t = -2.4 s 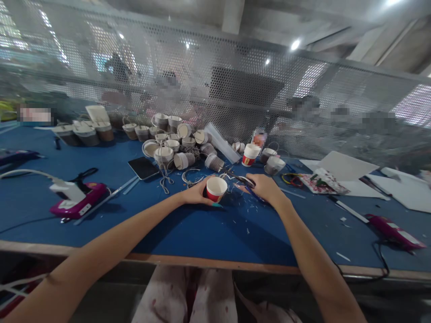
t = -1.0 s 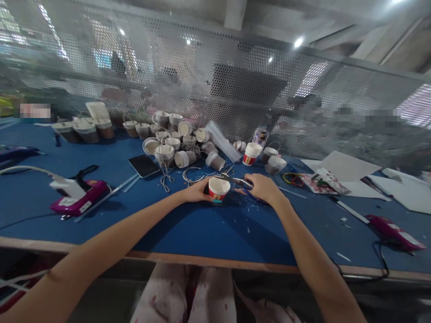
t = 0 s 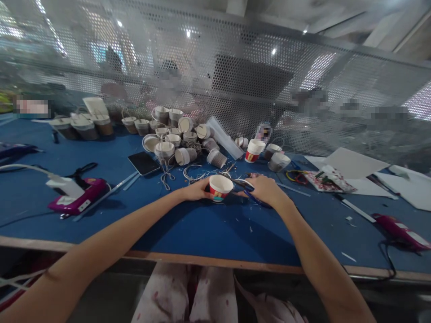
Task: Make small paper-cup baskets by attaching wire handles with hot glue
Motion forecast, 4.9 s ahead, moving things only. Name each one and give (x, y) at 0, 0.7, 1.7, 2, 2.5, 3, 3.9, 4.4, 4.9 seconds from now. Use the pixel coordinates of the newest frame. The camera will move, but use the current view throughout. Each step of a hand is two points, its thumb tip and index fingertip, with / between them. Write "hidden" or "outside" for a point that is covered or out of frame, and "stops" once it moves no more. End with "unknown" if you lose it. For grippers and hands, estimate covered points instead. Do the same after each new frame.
red and white paper cup: (220, 188) (221, 188) (213, 177) (209, 173) (200, 169) (203, 170) (214, 173) (196, 129) (198, 158)
blue-handled scissors: (244, 184) (245, 183) (250, 175) (248, 174) (236, 170) (254, 173) (244, 183) (250, 177) (245, 174)
left hand: (217, 199)/(223, 180) (217, 201)/(225, 181) (214, 184)/(216, 173) (214, 181)/(210, 170) (208, 174)/(203, 163) (211, 179)/(204, 165) (212, 183)/(219, 173) (201, 140)/(196, 133) (203, 160)/(200, 154)
right hand: (240, 192)/(245, 187) (241, 190)/(246, 184) (244, 171)/(246, 181) (256, 161)/(243, 178) (235, 162)/(227, 173) (253, 167)/(260, 177) (243, 171)/(253, 186) (259, 167)/(256, 182) (246, 165)/(238, 180)

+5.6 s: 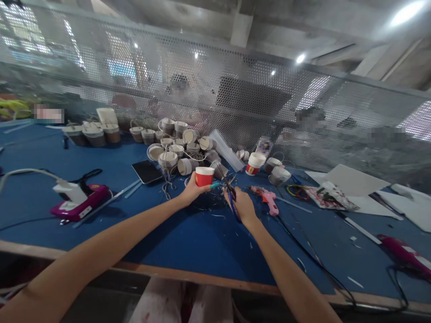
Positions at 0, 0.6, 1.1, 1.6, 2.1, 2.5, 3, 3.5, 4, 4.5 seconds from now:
red and white paper cup: (204, 177) (203, 176) (208, 179) (209, 180) stops
left hand: (211, 185)/(206, 174) (209, 186)/(197, 171) (212, 189)/(203, 170) (212, 190)/(206, 172) (211, 191)/(207, 173) stops

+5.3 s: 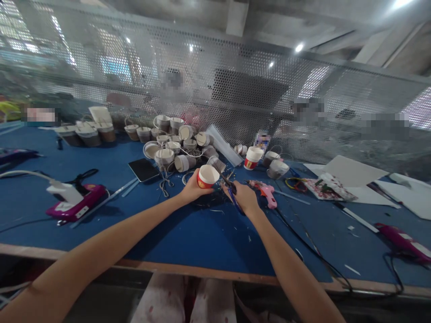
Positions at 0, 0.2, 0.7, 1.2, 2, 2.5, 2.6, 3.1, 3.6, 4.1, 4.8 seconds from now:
red and white paper cup: (207, 177) (207, 177) (209, 179) (211, 179) (209, 180) (210, 181) (210, 181) (210, 183) (210, 185) (210, 187) (211, 188)
left hand: (214, 190)/(207, 170) (213, 190)/(207, 171) (212, 191)/(208, 173) (214, 192)/(210, 174) (210, 193)/(210, 173) (211, 194)/(212, 174) (210, 194)/(212, 175) (207, 194)/(211, 175) (205, 194)/(213, 176) (203, 194)/(212, 180) (203, 195)/(214, 180)

